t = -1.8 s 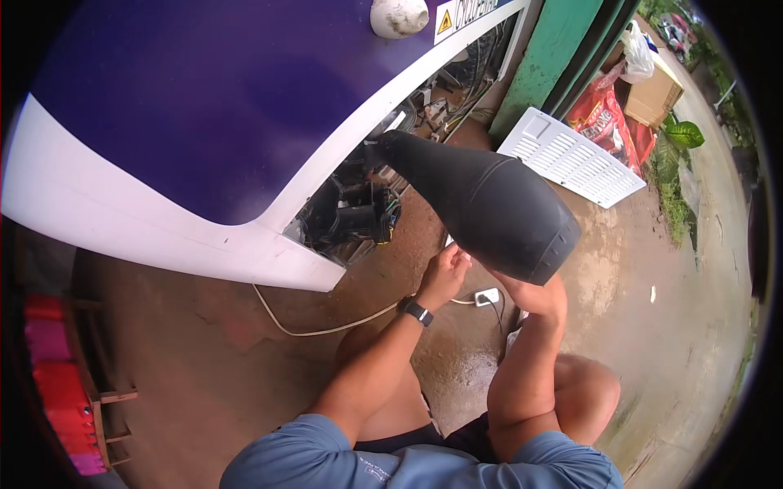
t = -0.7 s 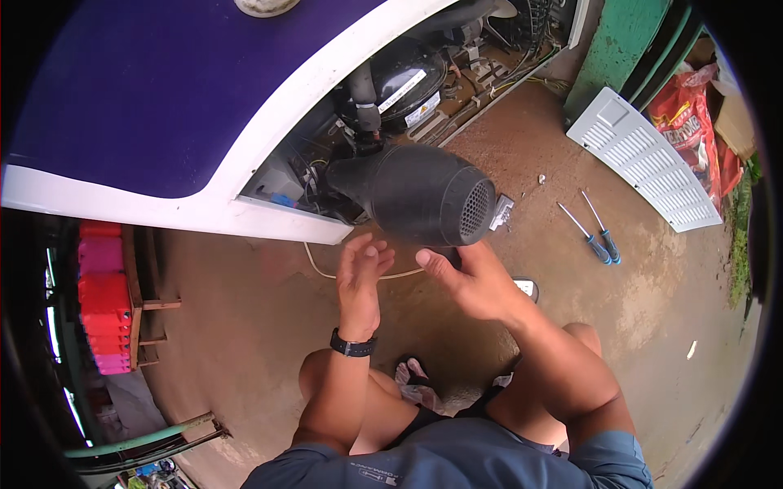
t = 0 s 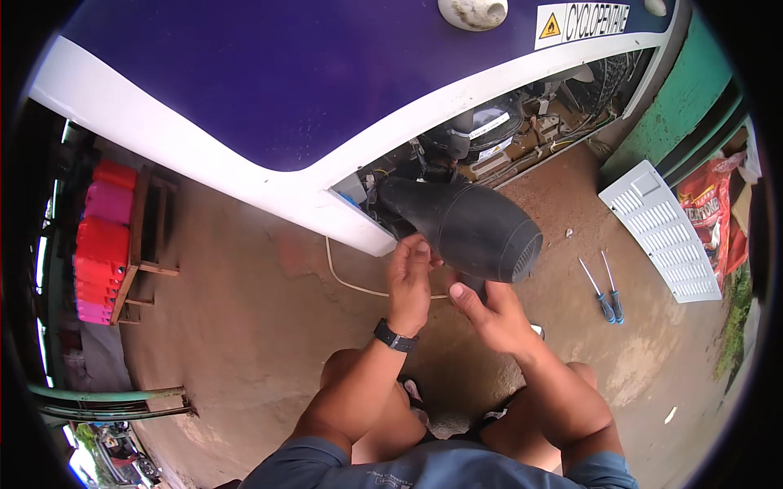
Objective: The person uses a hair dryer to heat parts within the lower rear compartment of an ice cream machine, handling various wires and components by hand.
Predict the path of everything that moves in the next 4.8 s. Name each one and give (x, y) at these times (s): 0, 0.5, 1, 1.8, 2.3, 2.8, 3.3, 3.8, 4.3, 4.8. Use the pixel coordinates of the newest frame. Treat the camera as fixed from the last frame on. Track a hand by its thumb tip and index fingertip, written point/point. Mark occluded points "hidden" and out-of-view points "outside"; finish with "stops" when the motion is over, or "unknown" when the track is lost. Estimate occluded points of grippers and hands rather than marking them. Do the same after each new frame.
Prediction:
black hair dryer: (471, 229) (485, 220) (462, 224) (486, 203) (495, 198) (480, 193) (464, 192) (456, 193) (459, 192) (463, 184)
left hand: (419, 243)/(429, 238) (425, 239)/(436, 237) (416, 253)/(423, 246) (410, 253)/(419, 248) (344, 173)/(344, 169) (331, 171)/(337, 159) (325, 162)/(337, 161) (327, 165)/(333, 160) (331, 170)/(337, 167) (390, 298)/(400, 280)
right hand: (454, 287)/(454, 271) (464, 282)/(464, 272) (458, 293)/(461, 251) (478, 273)/(482, 232) (488, 271)/(490, 235) (475, 271)/(473, 238) (455, 265)/(458, 231) (449, 267)/(451, 232) (449, 269)/(454, 230) (453, 264)/(458, 226)

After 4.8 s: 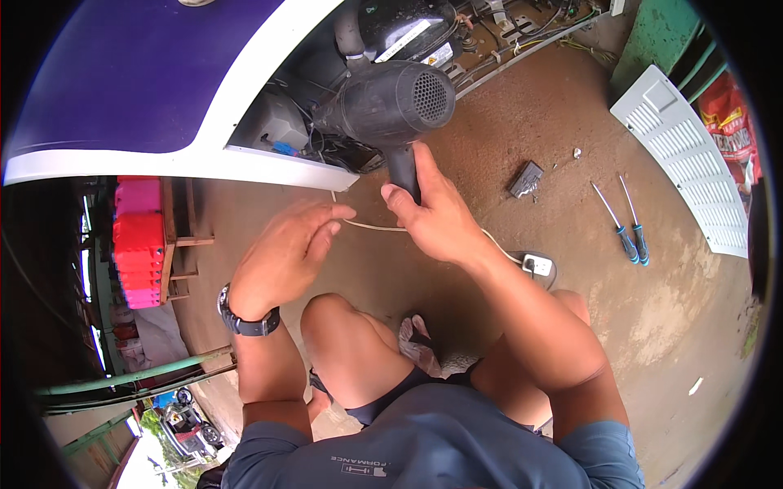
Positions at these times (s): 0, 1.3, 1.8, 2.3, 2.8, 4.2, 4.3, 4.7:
black hair dryer: (391, 105) (403, 178) (475, 125) (463, 137) (462, 128) (465, 106) (462, 107) (451, 108)
black electrical box with wires: (352, 154) (352, 154) (352, 154) (361, 134) (348, 138) (337, 136) (335, 138) (344, 138)
left hand: (327, 231)/(342, 213) (388, 180)/(386, 173) (389, 163)/(379, 147) (401, 123)/(394, 133) (385, 140)/(372, 130) (386, 141)/(367, 124) (387, 141)/(367, 128) (392, 139)/(375, 129)
right hand: (389, 190)/(401, 150) (425, 239)/(419, 206) (460, 207)/(459, 187) (450, 209)/(448, 183) (454, 207)/(460, 175) (451, 188)/(466, 150) (449, 189)/(464, 151) (438, 192)/(456, 162)

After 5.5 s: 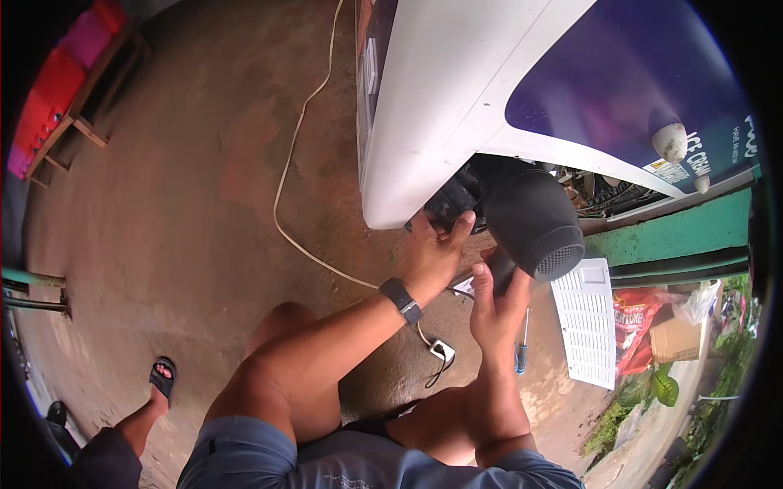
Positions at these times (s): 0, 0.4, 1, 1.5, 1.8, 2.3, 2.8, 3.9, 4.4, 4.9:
black hair dryer: (530, 220) (518, 215) (444, 179) (449, 167) (448, 164) (450, 167) (447, 169) (458, 173) stops
left hand: (471, 215)/(442, 200) (467, 216)/(447, 201) (419, 222)/(426, 204) (420, 211)/(423, 188) (422, 214)/(426, 192) (422, 221)/(428, 198) (417, 217)/(423, 197) (418, 211)/(424, 195) stops
right hand: (476, 266)/(493, 251) (462, 264)/(488, 243) (428, 261)/(476, 218) (427, 249)/(469, 204) (423, 245)/(469, 200) (427, 249)/(472, 202) (428, 255)/(472, 207) (433, 255)/(482, 208) unknown

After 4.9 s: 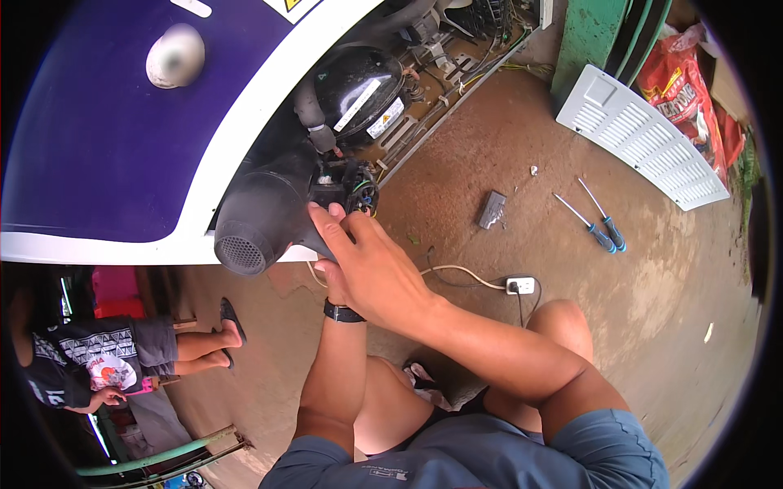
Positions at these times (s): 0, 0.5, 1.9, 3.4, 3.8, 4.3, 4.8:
black hair dryer: (266, 214) (272, 214) (282, 220) (315, 236) (316, 232) (299, 250) (308, 224)
black electrical box with wires: (338, 187) (346, 184) (354, 181) (372, 186) (365, 184) (353, 192) (366, 176)
left hand: (332, 223)/(335, 205) (337, 220)/(340, 204) (340, 216)/(347, 202) (353, 202)/(364, 210) (335, 199)/(343, 207) (356, 204)/(359, 211) (363, 213)/(370, 203)
right hand: (326, 267)/(315, 206) (330, 266)/(319, 206) (338, 264)/(327, 205) (363, 268)/(352, 223) (375, 263)/(360, 218) (365, 262)/(341, 221) (370, 255)/(352, 209)

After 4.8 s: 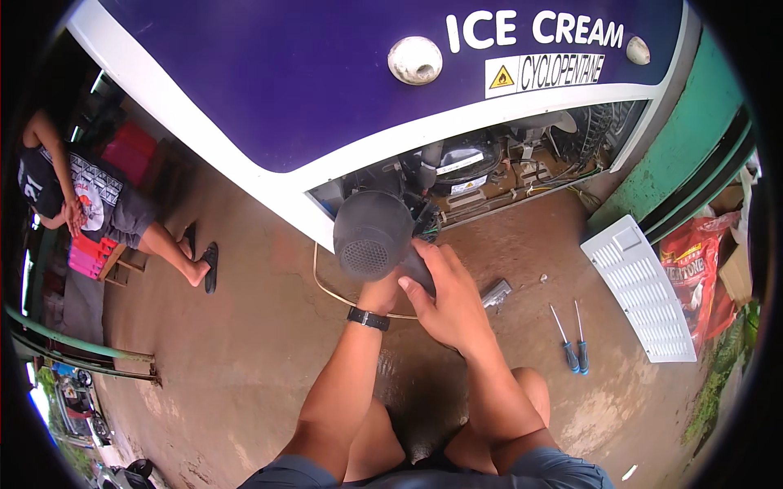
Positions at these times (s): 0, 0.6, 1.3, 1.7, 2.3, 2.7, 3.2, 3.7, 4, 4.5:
black hair dryer: (374, 232) (439, 204) (414, 208) (419, 203) (459, 201) (452, 206) (414, 204) (412, 201) (427, 201) (434, 205)
black electrical box with wires: (422, 218) (402, 224) (384, 241) (385, 240) (400, 224) (398, 223) (385, 227) (371, 230) (363, 232) (391, 230)
left hand: (404, 245)/(412, 240) (416, 240)/(404, 225) (410, 238)/(400, 229) (406, 238)/(396, 226) (408, 237)/(400, 226) (406, 236)/(398, 225) (402, 244)/(396, 224) (400, 243)/(394, 227) (397, 244)/(393, 234) (408, 236)/(400, 230)
right hand: (410, 282)/(416, 240) (421, 265)/(436, 237) (403, 277)/(417, 249) (409, 275)/(419, 245) (449, 276)/(465, 245) (450, 279)/(464, 247) (409, 276)/(420, 243) (405, 272)/(417, 242) (401, 273)/(409, 241) (401, 273)/(410, 238)

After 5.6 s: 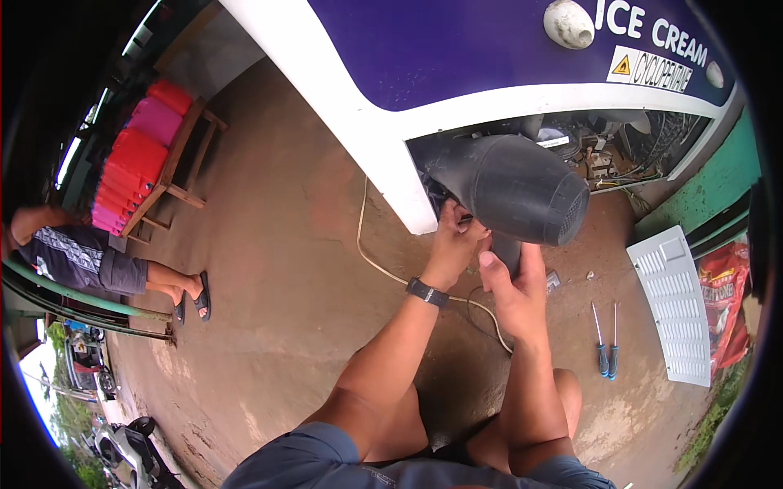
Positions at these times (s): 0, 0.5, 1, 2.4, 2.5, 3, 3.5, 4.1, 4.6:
black hair dryer: (514, 189) (504, 186) (512, 173) (525, 177) (527, 177) (526, 179) (523, 180) (527, 182) (511, 180)
black electrical box with wires: (458, 211) (443, 206) (454, 195) (467, 196) (468, 195) (468, 197) (469, 198) (470, 202) (448, 199)
right hand: (486, 254)/(495, 220) (483, 256)/(498, 213) (480, 238)/(494, 202) (491, 238)/(500, 206) (491, 239)/(500, 208) (492, 243)/(504, 207) (491, 247)/(502, 207) stops

